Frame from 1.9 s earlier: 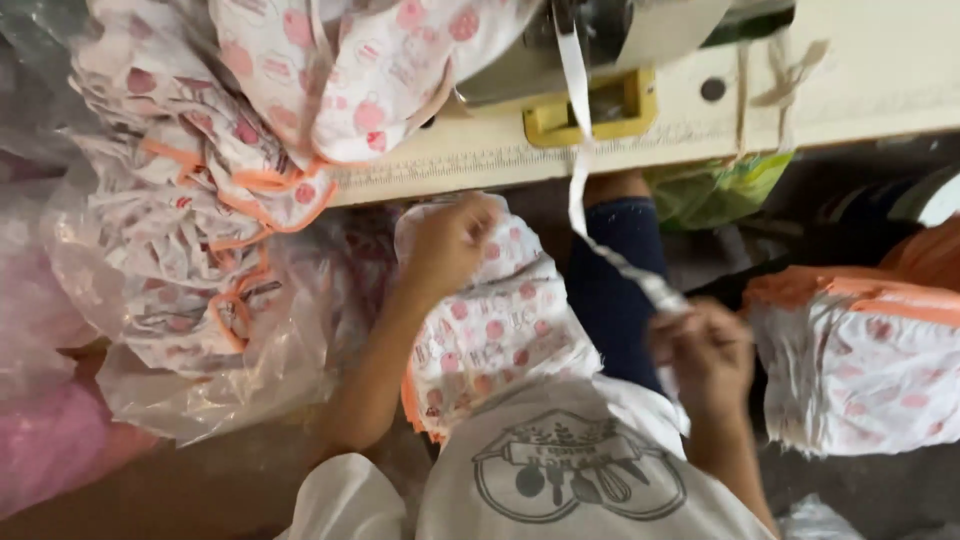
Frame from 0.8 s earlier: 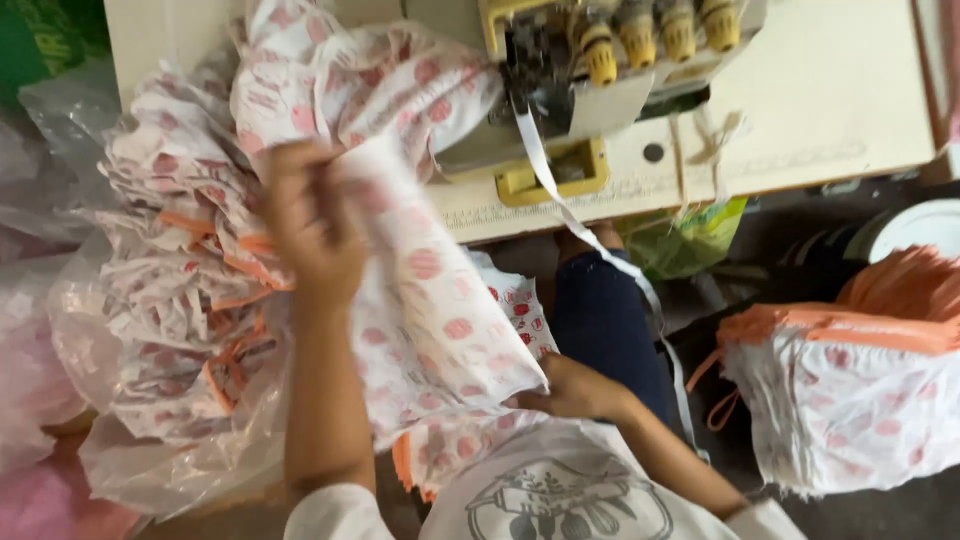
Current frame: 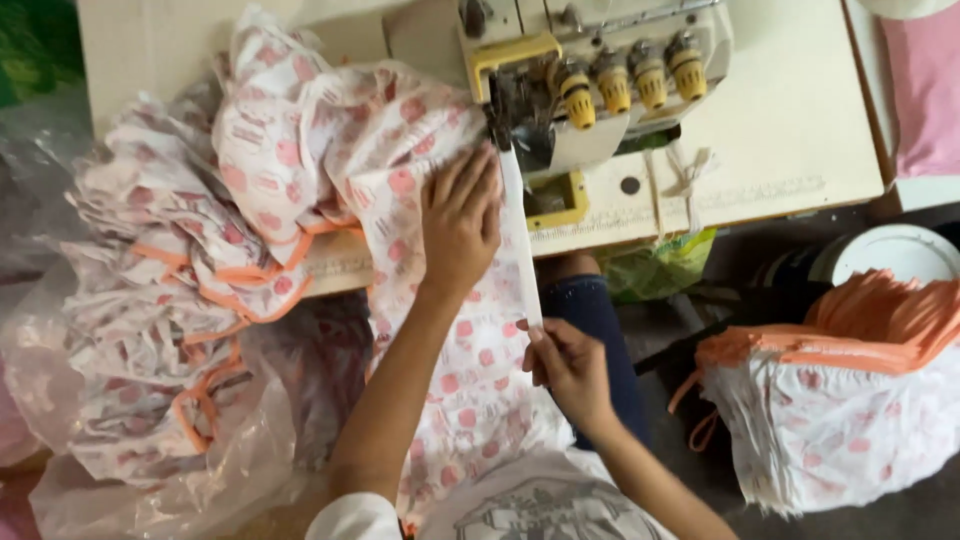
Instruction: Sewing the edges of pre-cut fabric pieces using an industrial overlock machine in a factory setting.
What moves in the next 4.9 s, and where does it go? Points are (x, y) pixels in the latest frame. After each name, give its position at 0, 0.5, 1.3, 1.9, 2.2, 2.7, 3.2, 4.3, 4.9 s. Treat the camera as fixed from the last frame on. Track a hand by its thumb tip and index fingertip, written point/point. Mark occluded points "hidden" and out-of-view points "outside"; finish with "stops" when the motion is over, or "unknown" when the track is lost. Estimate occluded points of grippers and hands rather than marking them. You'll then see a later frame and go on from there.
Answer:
white elastic band: (521, 247) (526, 256) (528, 238) (530, 233) (530, 243) (524, 255) (520, 208) (552, 256) (549, 247)
pink-print fabric piece with orange trim: (450, 307) (455, 277) (423, 251) (392, 190) (388, 196) (426, 262) (395, 208) (360, 194) (354, 156)
left hand: (496, 188)/(501, 156) (412, 331)/(375, 309) (301, 301)/(298, 302) (210, 201)/(184, 172) (393, 314)/(365, 281) (327, 345)/(326, 364) (269, 244)/(269, 262) (320, 199)/(217, 167) (475, 309)/(471, 305)
right hand: (535, 331)/(520, 331) (550, 360)/(545, 327) (538, 318)/(531, 301) (550, 315)/(537, 313) (550, 315)/(563, 282) (543, 355)/(534, 358) (532, 255)/(530, 234) (631, 360)/(619, 365) (603, 367)/(602, 349)

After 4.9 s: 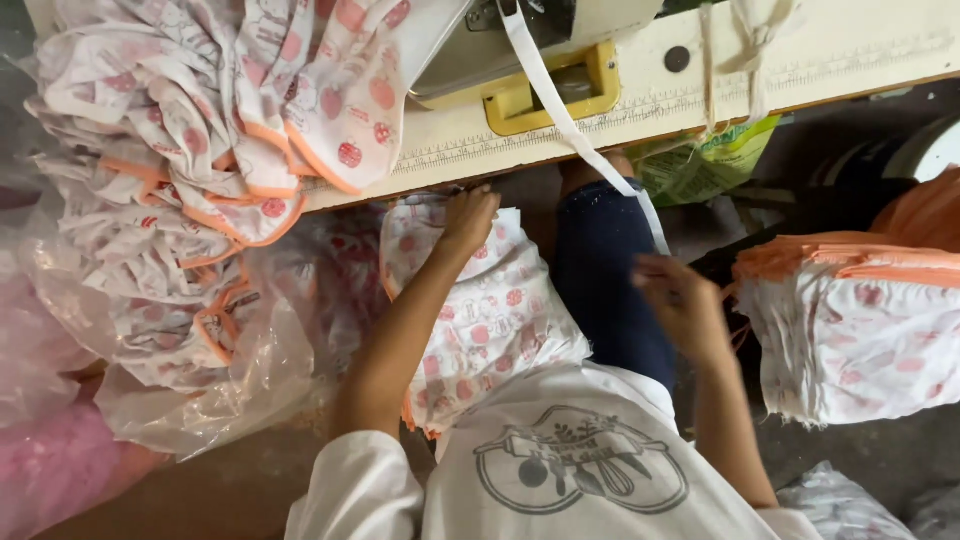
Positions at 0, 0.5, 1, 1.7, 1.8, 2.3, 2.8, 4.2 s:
white elastic band: (578, 143) (578, 143) (578, 143) (568, 116) (555, 93) (548, 159) (534, 143) (558, 166)
pink-print fabric piece with orange trim: (480, 300) (479, 300) (480, 298) (451, 238) (448, 237) (470, 217) (456, 172) (386, 71)
left hand: (496, 216)/(491, 212) (479, 209)/(480, 206) (475, 220)/(476, 214) (469, 47)/(478, 10) (495, 75)/(503, 37) (502, 53)/(500, 2) (406, 221)/(387, 203) (297, 216)/(285, 196)
right hand: (638, 280)/(637, 261) (547, 264)/(536, 246) (499, 281)/(513, 231) (574, 146)/(594, 82) (559, 110)/(544, 90) (569, 265)/(553, 252) (547, 231)/(541, 241) (581, 296)/(568, 290)

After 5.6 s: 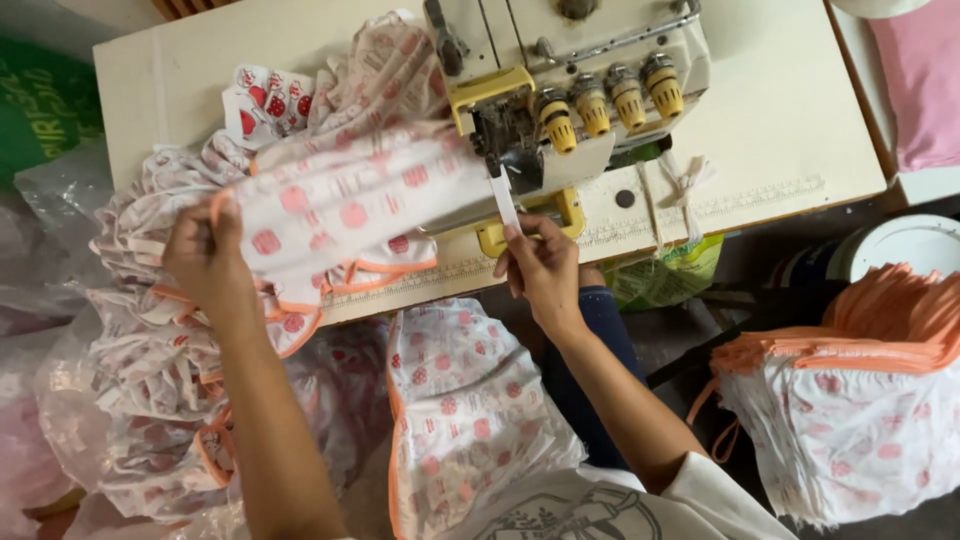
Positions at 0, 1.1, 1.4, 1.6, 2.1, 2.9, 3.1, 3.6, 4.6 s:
white elastic band: (507, 207) (560, 276) (540, 258) (540, 258) (526, 244) (523, 288) (509, 264) (525, 275) (532, 284)
pink-print fabric piece with orange trim: (353, 202) (320, 201) (320, 201) (320, 201) (320, 201) (320, 201) (320, 201) (320, 201) hidden
pink-print fabric piece with orange trim: (468, 408) (468, 408) (475, 390) (395, 370) (437, 324) (451, 307) (446, 296) (435, 304) (388, 222)
left hand: (232, 204)/(230, 218) (483, 318)/(478, 313) (504, 328)/(506, 324) (300, 281)/(307, 263) (462, 196)/(471, 188) (423, 298)/(399, 312) (417, 337)/(396, 331) (332, 380)/(323, 398) (329, 327)/(324, 319)
right hand: (510, 229)/(504, 222) (661, 356)/(672, 338) (541, 381)/(539, 326) (503, 441)/(500, 422) (538, 268)/(548, 237) (552, 419)/(540, 421) (524, 358)/(519, 338) (550, 388)/(545, 382) (572, 398)/(562, 395)

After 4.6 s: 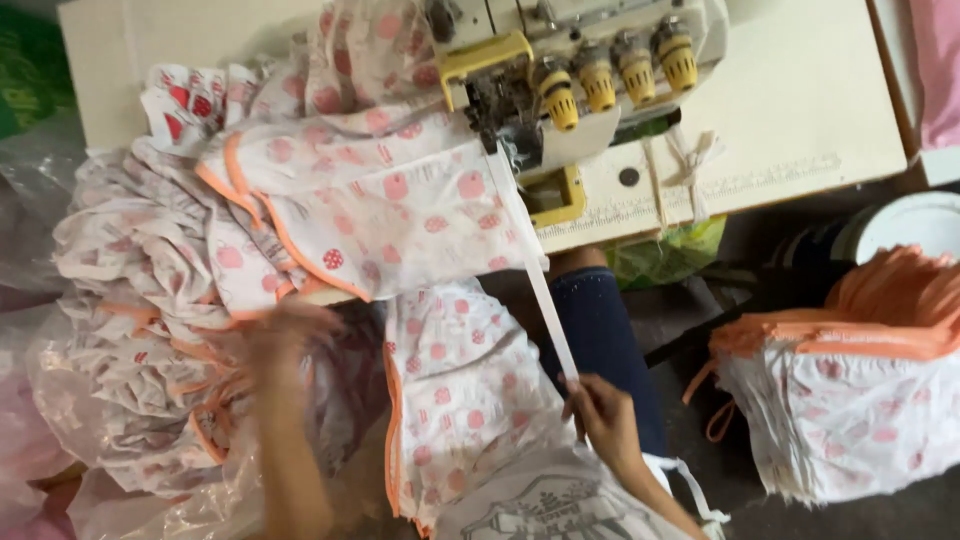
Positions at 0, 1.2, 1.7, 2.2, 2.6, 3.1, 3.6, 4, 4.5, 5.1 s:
white elastic band: (533, 270) (503, 199) (511, 235) (539, 260) (557, 261) (545, 250) (545, 250) (530, 187) (520, 260) (524, 272)
pink-print fabric piece with orange trim: (382, 202) (378, 219) (356, 145) (348, 181) (328, 219) stops
pink-print fabric piece with orange trim: (458, 382) (458, 382) (458, 382) (458, 382) (458, 382) (474, 384) (450, 296) (444, 333) (450, 320) (444, 282)
left hand: (322, 312)/(317, 304) (258, 242)/(257, 261) (374, 160)/(340, 146) (320, 192)/(248, 172) (479, 319)/(481, 322) (499, 322)/(502, 319) (426, 165)/(435, 163) (482, 211)/(487, 188) (487, 222)/(476, 187) (378, 368)/(380, 379)
right hand: (572, 385)/(561, 382) (518, 242)/(517, 222) (535, 307)/(532, 299) (619, 367)/(614, 372) (667, 340)/(669, 334) (530, 377)/(531, 313) (526, 406)/(544, 411) (554, 194)/(547, 216) (545, 374)/(531, 369) (548, 379)/(550, 390)

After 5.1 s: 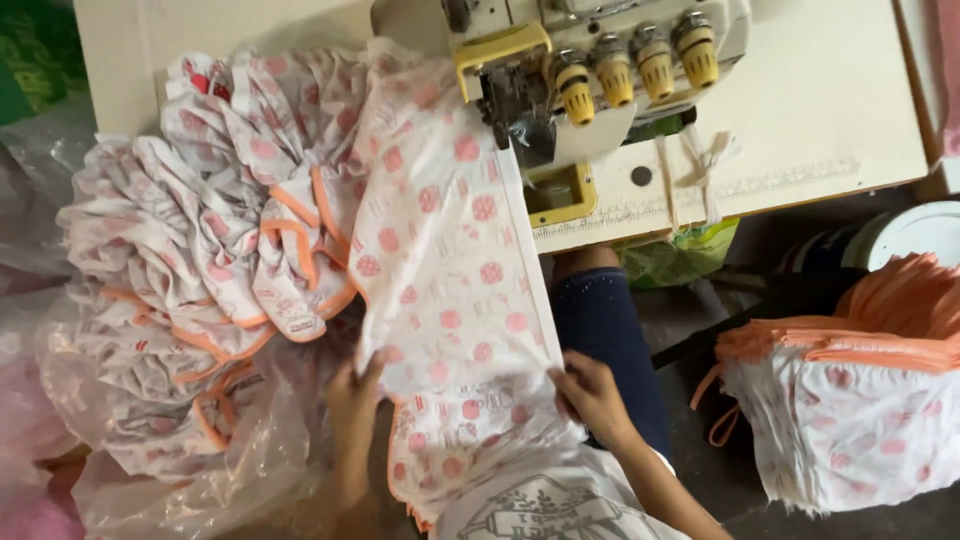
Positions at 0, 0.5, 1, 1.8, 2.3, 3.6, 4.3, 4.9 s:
white elastic band: (531, 262) (529, 232) (524, 208) (531, 253) (525, 223) (549, 286) (554, 250) (554, 250)
pink-print fabric piece with orange trim: (450, 270) (420, 252) (390, 194) (439, 254) (404, 239) (312, 177) stops
pink-print fabric piece with orange trim: hidden (472, 413) (472, 413) (472, 413) (472, 413) (472, 413) (481, 389) (415, 358)
left hand: (382, 354)/(383, 365) (305, 302)/(307, 320) (208, 174)/(203, 178) (362, 359)/(363, 382) (291, 289)/(296, 306) (490, 316)/(492, 315) (491, 312)/(492, 300) (456, 160)/(452, 159)
right hand: (551, 371)/(553, 381) (545, 319)/(538, 294) (533, 250)/(531, 225) (544, 355)/(545, 369) (539, 291)/(534, 272) (622, 374)/(613, 382) (519, 346)/(526, 294) (533, 383)/(531, 356)

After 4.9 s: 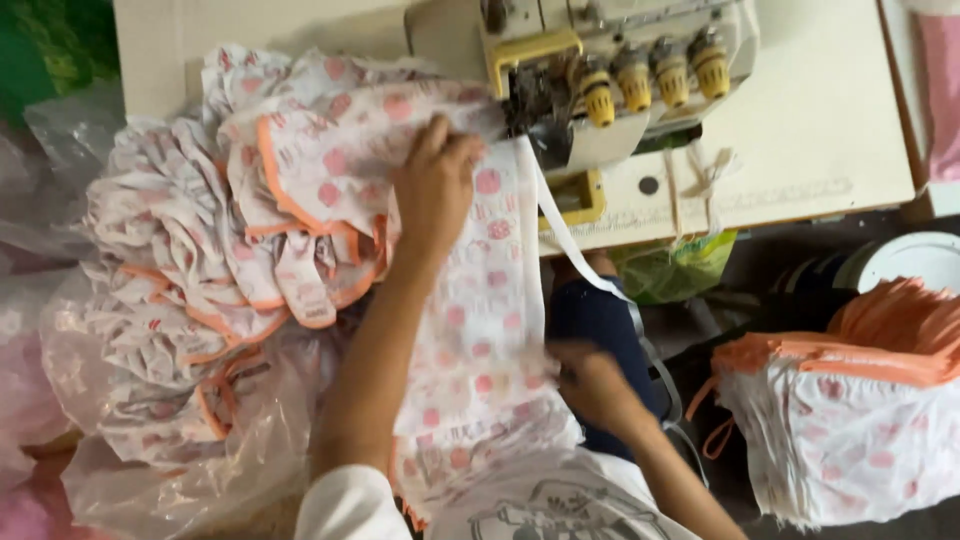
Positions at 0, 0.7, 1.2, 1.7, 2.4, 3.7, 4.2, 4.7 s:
white elastic band: (562, 233) (538, 245) (530, 227) (544, 249) (536, 210) (539, 214) (535, 187) (572, 251)
pink-print fabric piece with orange trim: (477, 293) (518, 303) (483, 268) (483, 260) (459, 185) (443, 167) (359, 142) (336, 166)
left hand: (479, 153)/(476, 152) (516, 178)/(517, 150) (419, 286)/(410, 282) (337, 322)/(339, 337) (234, 157)/(232, 156) (309, 265)/(311, 281) (221, 113)/(227, 153) (244, 178)/(119, 122)
right hand: (539, 375)/(537, 349) (553, 343)/(537, 337) (540, 304)/(535, 304) (557, 353)/(551, 336) (546, 254)/(548, 228) (550, 282)/(550, 262) (543, 232)/(542, 234) (626, 374)/(622, 387)

